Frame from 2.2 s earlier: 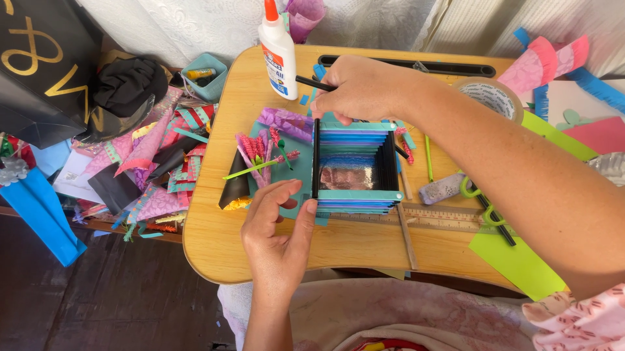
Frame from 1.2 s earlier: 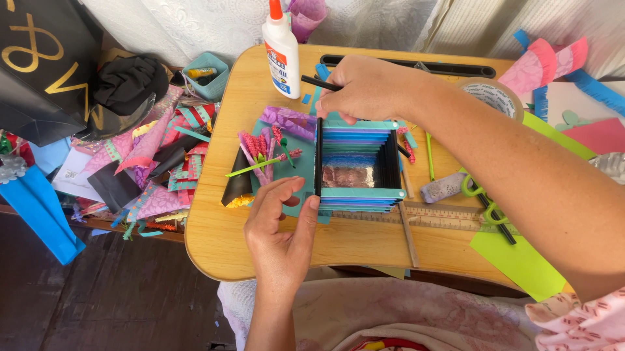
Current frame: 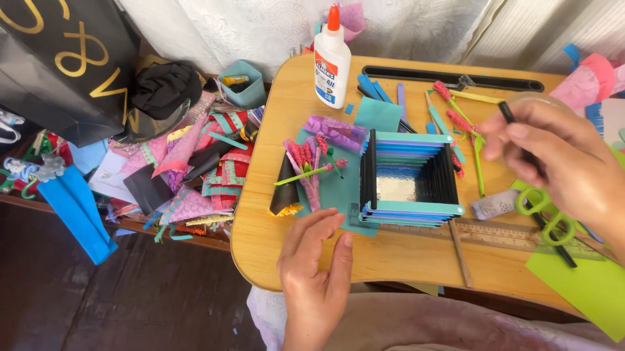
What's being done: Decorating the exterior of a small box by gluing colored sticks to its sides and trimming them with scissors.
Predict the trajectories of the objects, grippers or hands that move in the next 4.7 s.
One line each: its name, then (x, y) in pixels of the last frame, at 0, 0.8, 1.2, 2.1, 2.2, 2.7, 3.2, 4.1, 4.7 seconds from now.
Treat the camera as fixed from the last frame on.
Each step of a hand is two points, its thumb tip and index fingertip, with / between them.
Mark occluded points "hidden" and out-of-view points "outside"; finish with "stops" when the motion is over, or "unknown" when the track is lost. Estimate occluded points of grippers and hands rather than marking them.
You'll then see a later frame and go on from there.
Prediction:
black craft stick: (522, 141) (520, 171) (492, 167) (468, 173) (467, 173) (475, 171) (469, 170) (476, 167) (474, 167)
left hand: (344, 235)/(342, 219) (340, 235)/(339, 215) (344, 238)/(340, 219) (471, 119)/(455, 134) (471, 120)/(456, 136) (477, 112)/(452, 127) (464, 114)/(441, 119) (508, 84)/(433, 126) (509, 81)/(433, 117)
right hand: (513, 127)/(483, 127) (526, 169)/(506, 166) (494, 159)/(489, 154) (467, 159)/(484, 148) (467, 159)/(484, 149) (483, 224)/(500, 191) (470, 215)/(490, 203) (480, 208)/(510, 179) (475, 209)/(509, 175)

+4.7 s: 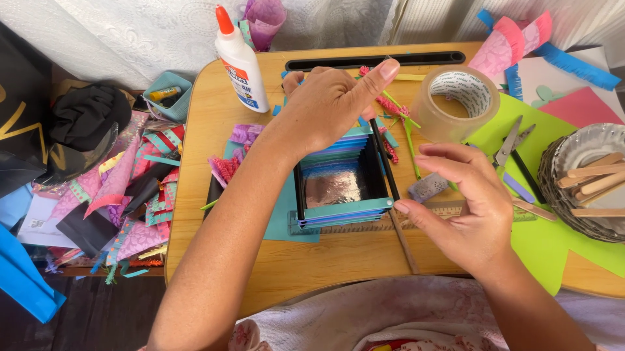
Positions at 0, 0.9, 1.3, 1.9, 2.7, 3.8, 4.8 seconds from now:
left hand: (395, 66)/(335, 113) (397, 77)/(353, 139) (397, 78)/(348, 136) (397, 80)/(355, 143) (397, 80)/(349, 141) (394, 76)/(336, 124) (319, 114)/(329, 112)
right hand: (397, 200)/(420, 161) (399, 202)/(419, 161) (398, 203)/(416, 162) (393, 204)/(412, 164) (393, 204)/(412, 164) (394, 212)/(408, 175) (461, 206)/(452, 197)

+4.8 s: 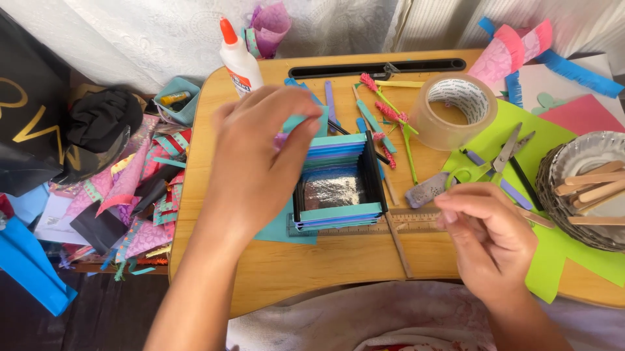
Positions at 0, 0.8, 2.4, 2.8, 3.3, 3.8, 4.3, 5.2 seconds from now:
small box of blue and black sticks: (337, 184) (337, 184) (337, 184) (337, 184) (337, 184) (337, 184) (337, 184) (340, 169)
left hand: (310, 121)/(319, 120) (272, 255)/(268, 245) (311, 235)/(282, 210) (314, 236)/(285, 216) (315, 234)/(290, 218) (315, 232)/(293, 222) (313, 232)/(295, 223) (313, 219)/(296, 212)
right hand: (450, 211)/(441, 202) outside (495, 298)/(491, 317) (394, 237)/(403, 227) (387, 251)/(381, 235) (381, 256)/(378, 237) (381, 256)/(374, 237) (377, 256)/(372, 224)

